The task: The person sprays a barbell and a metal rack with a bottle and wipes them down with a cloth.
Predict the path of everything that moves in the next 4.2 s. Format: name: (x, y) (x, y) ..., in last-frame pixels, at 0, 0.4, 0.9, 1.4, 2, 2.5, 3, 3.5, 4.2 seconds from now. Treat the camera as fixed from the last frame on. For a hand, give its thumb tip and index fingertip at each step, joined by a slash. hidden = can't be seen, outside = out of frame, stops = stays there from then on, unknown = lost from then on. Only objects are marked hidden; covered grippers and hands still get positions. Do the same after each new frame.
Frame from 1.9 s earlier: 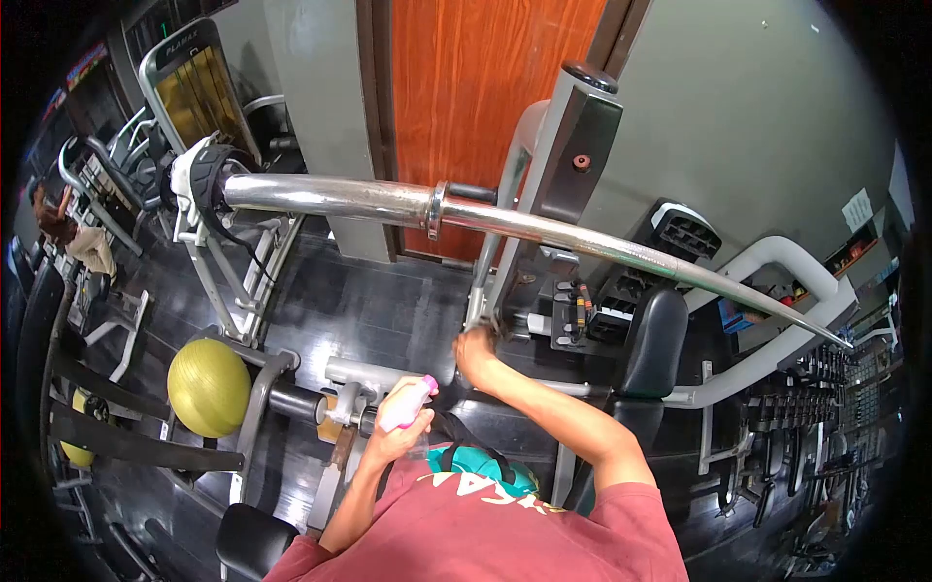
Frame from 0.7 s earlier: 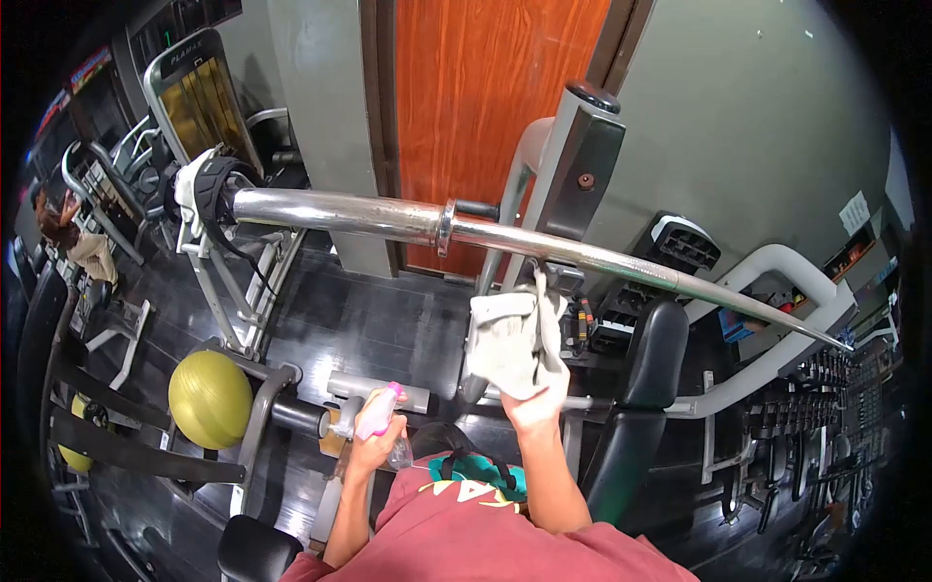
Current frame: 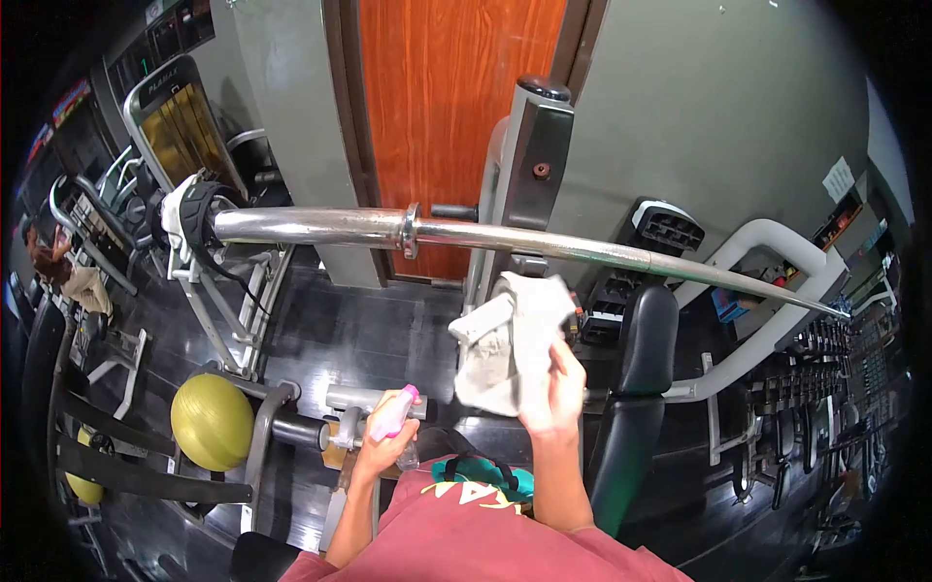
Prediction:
pink-topped spray bottle: (395, 416) (406, 419) (408, 425) (424, 424) (422, 418) (437, 413) (470, 409) (488, 404) (477, 406)
off-white cleaning cloth: (510, 342) (566, 287) (610, 292) (574, 264) (689, 244) (585, 244) (648, 265) (583, 252) (536, 315)
left hand: (415, 423)/(416, 401) (428, 425)/(432, 404) (435, 433)/(440, 408) (448, 436)/(457, 411) (448, 428)/(454, 403) (463, 424)/(469, 400) (494, 425)/(502, 399) (510, 419)/(520, 396) (500, 422)/(508, 396)
right hand: (555, 336)/(535, 309) (506, 318)/(504, 293) (607, 313)/(620, 289) (575, 221)/(579, 225) (713, 209)/(712, 189) (588, 257)/(597, 224) (673, 274)/(672, 242) (593, 258)/(594, 239) (554, 327)/(557, 296)

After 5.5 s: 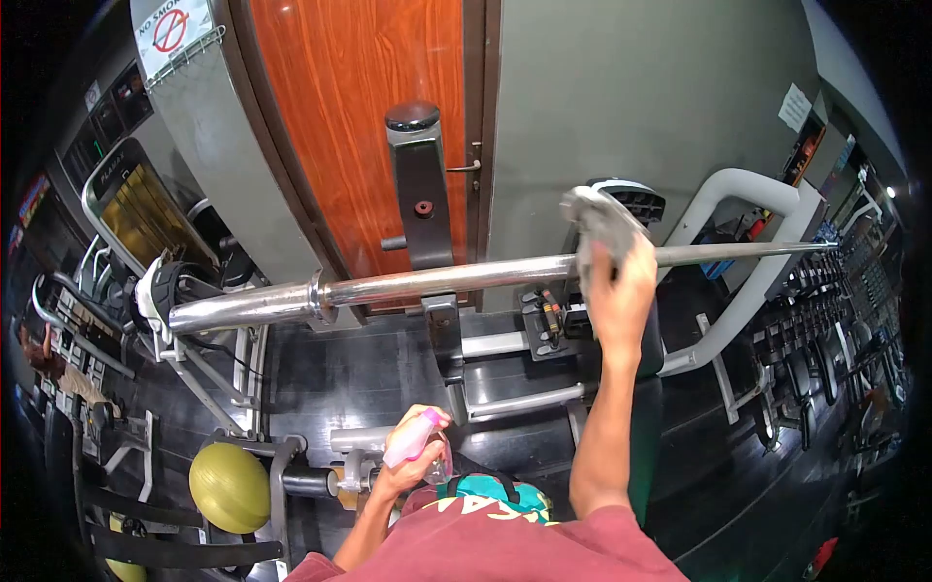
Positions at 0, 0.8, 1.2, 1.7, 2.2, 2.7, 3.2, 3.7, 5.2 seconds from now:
pink-topped spray bottle: (415, 439) (398, 449) (400, 449) (418, 450) (420, 453) (406, 456) (417, 453) (395, 462) (394, 443)
off-white cleaning cloth: (601, 227) (537, 262) (540, 256) (476, 286) (600, 250) (549, 298) (465, 318) (583, 290) (571, 248)
left hand: (441, 442)/(444, 424) (426, 448)/(422, 432) (428, 449)/(424, 431) (446, 446)/(446, 429) (446, 453)/(446, 435) (430, 457)/(430, 440) (444, 453)/(444, 434) (419, 462)/(419, 444) (418, 442)/(416, 423)
right hand: (599, 245)/(608, 232) (557, 270)/(561, 218) (545, 286)/(555, 230) (488, 313)/(472, 290) (600, 288)/(603, 244) (563, 315)/(580, 283) (485, 353)/(478, 309) (590, 281)/(575, 273) (577, 279)/(596, 231)

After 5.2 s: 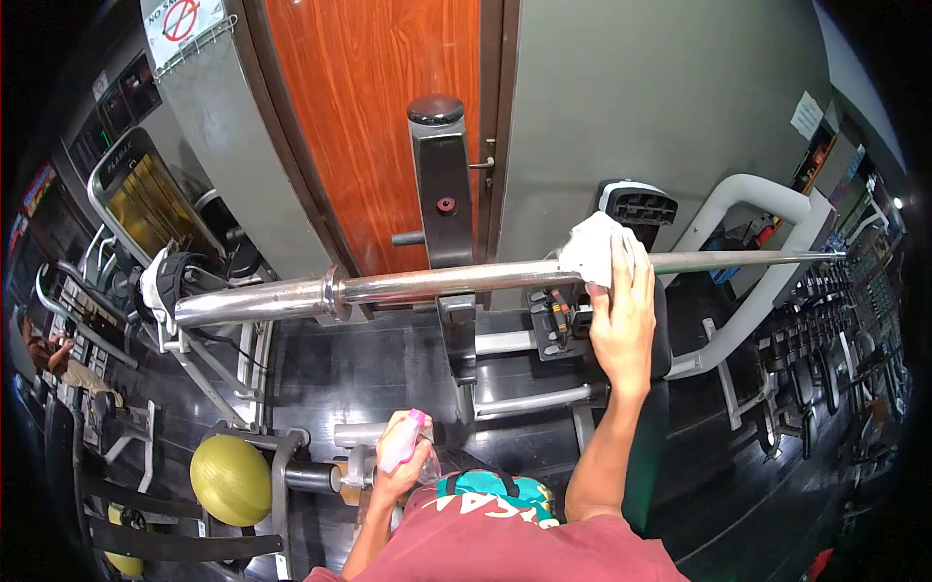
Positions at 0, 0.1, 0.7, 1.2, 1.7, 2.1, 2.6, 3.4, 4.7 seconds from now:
pink-topped spray bottle: (403, 442) (404, 441) (404, 438) (407, 441) (418, 442) (416, 445) (426, 441) (440, 435) (418, 440)
off-white cleaning cloth: (591, 250) (595, 253) (568, 273) (572, 270) (501, 274) (598, 259) (481, 263) (586, 264) (511, 326)
left hand: (428, 442)/(427, 423) (428, 441)/(428, 422) (429, 440)/(429, 422) (431, 443)/(431, 425) (442, 444)/(443, 426) (438, 447)/(440, 429) (449, 441)/(450, 424) (464, 437)/(466, 420) (441, 439)/(441, 424)
right hand: (596, 282)/(617, 234) (602, 292)/(622, 239) (601, 281)/(608, 245) (583, 285)/(610, 237) (526, 306)/(514, 269) (614, 252)/(620, 231) (495, 274)/(494, 243) (589, 280)/(599, 266) (517, 323)/(507, 309)

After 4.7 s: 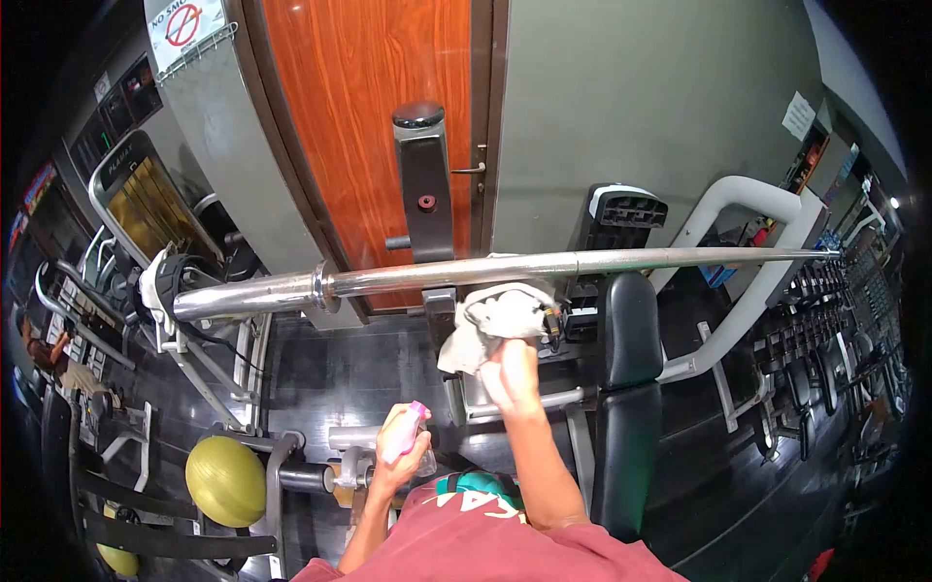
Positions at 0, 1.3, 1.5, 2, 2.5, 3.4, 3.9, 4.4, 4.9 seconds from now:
pink-topped spray bottle: (405, 434) (462, 434) (485, 424) (508, 403) (510, 401) (488, 419) (502, 412) (516, 427) (504, 415)
off-white cleaning cloth: (495, 322) (552, 251) (555, 283) (540, 270) (573, 256) (494, 264) (609, 261) (575, 327) (590, 286)
left hand: (428, 434)/(427, 418) (488, 439)/(489, 423) (510, 428)/(512, 412) (528, 403)/(527, 385) (532, 400)/(530, 386) (512, 414)/(507, 398) (525, 408)/(521, 392) (541, 417)/(540, 402) (528, 412)/(525, 395)
right hand: (500, 318)/(490, 305) (560, 280)/(554, 249) (586, 291)/(584, 254) (561, 302)/(539, 260) (577, 281)/(564, 249) (500, 250)/(497, 236) (642, 275)/(630, 240) (602, 325)/(599, 294) (604, 317)/(595, 294)

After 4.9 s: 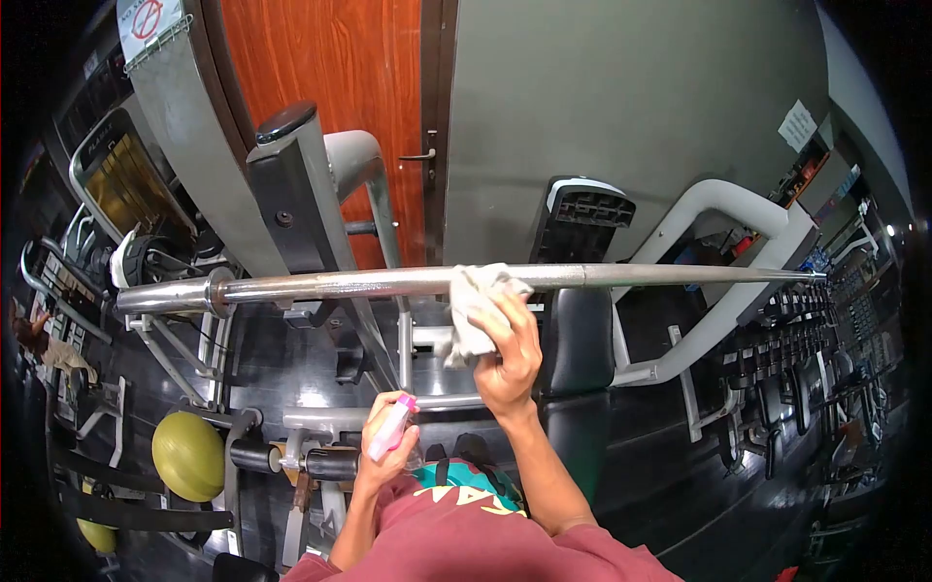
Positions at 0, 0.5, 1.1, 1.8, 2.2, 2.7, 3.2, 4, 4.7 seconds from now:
pink-topped spray bottle: (390, 428) (385, 425) (376, 417) (390, 424) (399, 424) (401, 417) (384, 421) (372, 403) (304, 324)
off-white cleaning cloth: (479, 306) (463, 282) (527, 284) (531, 290) (619, 277) (484, 276) (609, 295) (545, 346) (562, 193)
left hand: (417, 427)/(415, 410) (412, 412)/(409, 402) (401, 413)/(400, 396) (413, 423)/(413, 408) (422, 422)/(424, 408) (423, 418)/(424, 403) (409, 420)/(409, 404) (400, 401)/(396, 380) (338, 304)/(323, 281)
right hand: (497, 340)/(478, 316) (478, 323)/(462, 286) (529, 307)/(529, 280) (540, 320)/(536, 294) (629, 269)/(637, 249) (483, 300)/(478, 283) (608, 287)/(631, 271) (595, 361)/(566, 323) (597, 137)/(543, 140)

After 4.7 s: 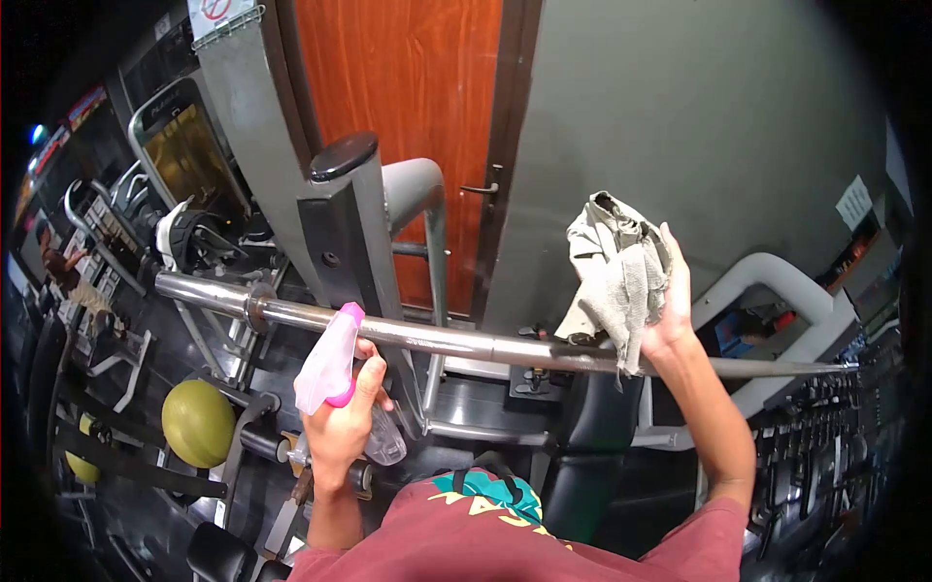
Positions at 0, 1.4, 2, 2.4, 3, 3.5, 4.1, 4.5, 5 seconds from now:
pink-topped spray bottle: (338, 371) (399, 242) (410, 243) (394, 262) (420, 270) (423, 275) (417, 273) (418, 271) (410, 269)
off-white cleaning cloth: (616, 276) (554, 198) (504, 176) (389, 183) (413, 161) (419, 186) (404, 172) (432, 178) (395, 170)
left hand: (374, 359)/(363, 331) (420, 240)/(407, 240) (434, 240)/(421, 235) (432, 252)/(415, 241) (449, 265)/(432, 242) (453, 269)/(433, 249) (450, 269)/(433, 249) (447, 267)/(430, 247) (443, 263)/(427, 247)
right hand: (662, 223)/(607, 216) (570, 159)/(542, 169) (507, 147)/(501, 144) (414, 199)/(385, 165) (431, 161)/(413, 152) (433, 176)/(411, 155) (423, 193)/(404, 165) (444, 173)/(432, 154) (425, 182)/(395, 157)

